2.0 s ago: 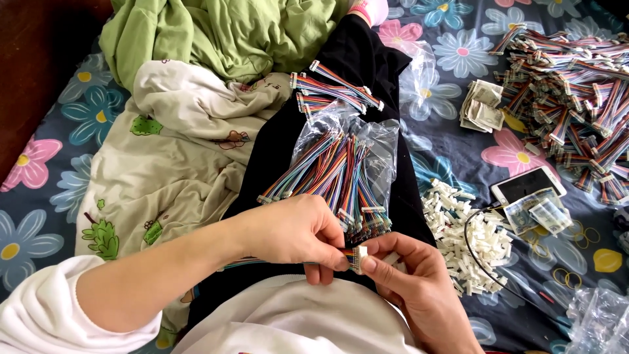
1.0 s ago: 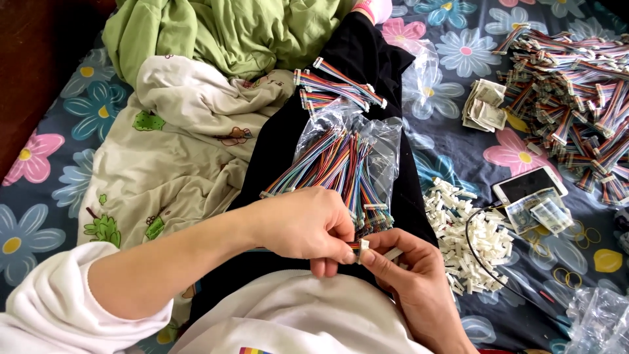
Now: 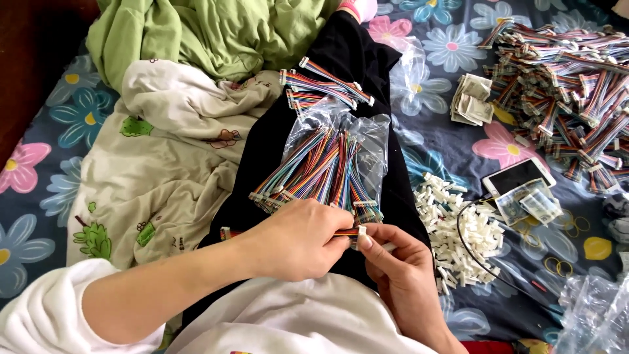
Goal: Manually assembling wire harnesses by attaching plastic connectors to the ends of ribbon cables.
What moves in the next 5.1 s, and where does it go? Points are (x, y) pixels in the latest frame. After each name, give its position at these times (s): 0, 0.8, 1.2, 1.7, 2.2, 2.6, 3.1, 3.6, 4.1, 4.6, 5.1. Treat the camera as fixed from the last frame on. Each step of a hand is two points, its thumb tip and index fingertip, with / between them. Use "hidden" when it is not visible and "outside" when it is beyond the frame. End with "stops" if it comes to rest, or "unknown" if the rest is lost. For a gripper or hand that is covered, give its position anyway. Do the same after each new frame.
rainbow ribbon cable: (293, 234) (333, 82) (390, 93) stops
rainbow ribbon cable: hidden hidden hidden (356, 179) (375, 210) (402, 185) (354, 161) (353, 179) (331, 248) (338, 259) (333, 267)
white plastic connector: (362, 235) (357, 91) hidden hidden hidden hidden hidden hidden hidden hidden hidden
left hand: (343, 238)/(327, 244) (348, 85)/(341, 91) (360, 174)/(353, 169) (334, 222)/(340, 191) (379, 227)/(358, 219) (369, 231)/(393, 224) (375, 242)/(390, 226) (368, 207)/(383, 205) (383, 226)/(388, 228) (392, 243)/(387, 257) (393, 241)/(393, 258)
right hand: (361, 239)/(357, 233) (382, 204)/(380, 208) (359, 195)/(375, 208) (368, 192)/(370, 201) (380, 209)/(385, 232) (355, 243)/(344, 252) (360, 243)/(353, 253) (354, 255)/(353, 270) (415, 212)/(391, 223) (406, 210)/(398, 239) (403, 212)/(382, 207)

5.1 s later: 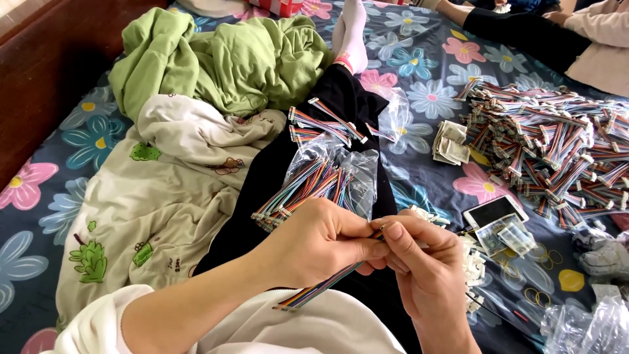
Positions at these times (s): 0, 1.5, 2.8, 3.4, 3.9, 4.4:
rainbow ribbon cable: (334, 273) (311, 251) (309, 275) (305, 279) (304, 280) (290, 275)
white plastic connector: hidden hidden hidden (380, 272) (355, 266) (356, 273)
left hand: (385, 248)/(385, 264) (359, 240)/(366, 243) (353, 275)/(360, 280) (349, 291)/(348, 297) (349, 293)/(343, 300) (338, 285)/(335, 291)
right hand: (393, 227)/(376, 224) (385, 245)/(367, 229) (365, 262)/(355, 248) (358, 279)/(355, 263) (359, 270)/(351, 269) (363, 275)/(353, 267)

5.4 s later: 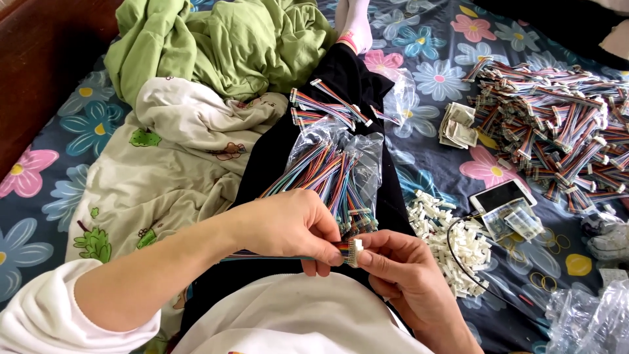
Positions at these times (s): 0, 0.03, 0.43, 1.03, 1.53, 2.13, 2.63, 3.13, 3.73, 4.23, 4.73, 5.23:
rainbow ribbon cable: (290, 255) (290, 255) (294, 250) (296, 247) (301, 245) (311, 246) (297, 249) (296, 242) (286, 257) (289, 251) (288, 243) (292, 229)
left hand: (340, 262)/(332, 269) (340, 261)/(332, 269) (344, 255)/(330, 268) (343, 254)/(332, 263) (340, 252)/(320, 263) (346, 236)/(328, 249) (338, 235)/(316, 241) (350, 238)/(332, 248) (334, 249)/(323, 261) (327, 249)/(319, 250) (336, 244)/(327, 245) (334, 245)/(318, 249)

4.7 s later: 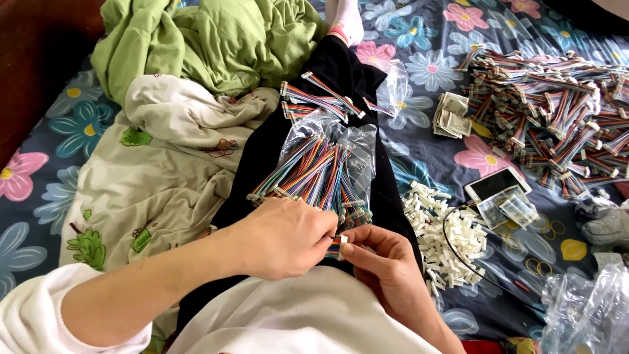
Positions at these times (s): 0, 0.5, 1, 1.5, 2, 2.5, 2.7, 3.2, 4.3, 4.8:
rainbow ribbon cable: (277, 240) (281, 225) (284, 227) (297, 228) (316, 104) (329, 106) stops
rainbow ribbon cable: hidden hidden hidden hidden hidden (352, 190) (356, 176) (345, 179) (324, 246) (324, 254)
white plastic connector: (343, 246) (346, 237) (347, 236) (355, 232) hidden hidden hidden hidden hidden hidden
left hand: (328, 239)/(320, 240) (326, 239)/(310, 245) (329, 237)/(312, 240) (319, 238)/(307, 231) (335, 145)/(338, 130) (345, 199)/(346, 186) (351, 210)/(351, 188) (353, 222)/(368, 211) (366, 220)/(370, 226) (368, 228)/(362, 244)
right hand: (342, 246)/(343, 248) (345, 240)/(346, 241) (347, 238)/(346, 238) (356, 235)/(355, 233) (372, 218)/(362, 220) (353, 212)/(356, 238) (344, 229)/(359, 253) (342, 236)/(342, 246) (396, 192)/(368, 190) (384, 208)/(372, 202)

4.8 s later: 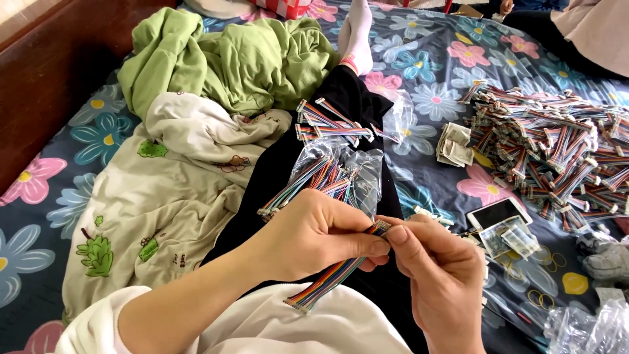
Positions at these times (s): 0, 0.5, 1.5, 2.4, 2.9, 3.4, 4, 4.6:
rainbow ribbon cable: (339, 269) (340, 265) (338, 272) (310, 266) (306, 271) (292, 275) stops
white plastic connector: hidden hidden hidden (368, 246) (363, 262) (364, 275) (360, 271) (354, 264)
left hand: (382, 247)/(376, 262) (383, 243)/(374, 259) (388, 255)/(384, 269) (357, 267)/(357, 278) (352, 279)/(351, 290) (343, 284)/(334, 293) (343, 280)/(331, 288) (338, 276)/(322, 288)
right hand: (397, 230)/(385, 224) (401, 228)/(398, 235) (393, 234)/(376, 238) (371, 256)/(353, 233) (360, 277)/(348, 266) (369, 281)/(357, 266) (362, 274)/(355, 265) (353, 270)/(351, 263)

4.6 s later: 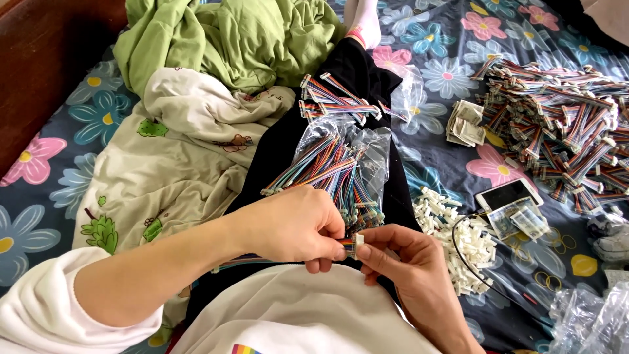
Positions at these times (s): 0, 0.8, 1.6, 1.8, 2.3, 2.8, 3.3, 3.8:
rainbow ribbon cable: (290, 256) (290, 249) (295, 229) (295, 230) (290, 222) (322, 167) (353, 169) (349, 106)
rainbow ribbon cable: hidden hidden hidden hidden hidden hidden (339, 206) (397, 164)
white plastic connector: (359, 245) (347, 247) (361, 233) (355, 238) (353, 240) (371, 204) (388, 169) (382, 108)
left hand: (342, 257)/(325, 270) (332, 254)/(309, 270) (343, 243)/(317, 242) (340, 242)/(325, 250) (341, 227)/(331, 228) (331, 174)/(314, 168) (359, 178)/(340, 181) (376, 117)/(360, 106)
right hand: (357, 251)/(356, 245) (345, 255)/(345, 247) (361, 240)/(357, 232) (357, 243)/(352, 236) (354, 242)/(348, 240) (385, 214)/(370, 212) (342, 221)/(331, 246) (386, 218)/(377, 215)

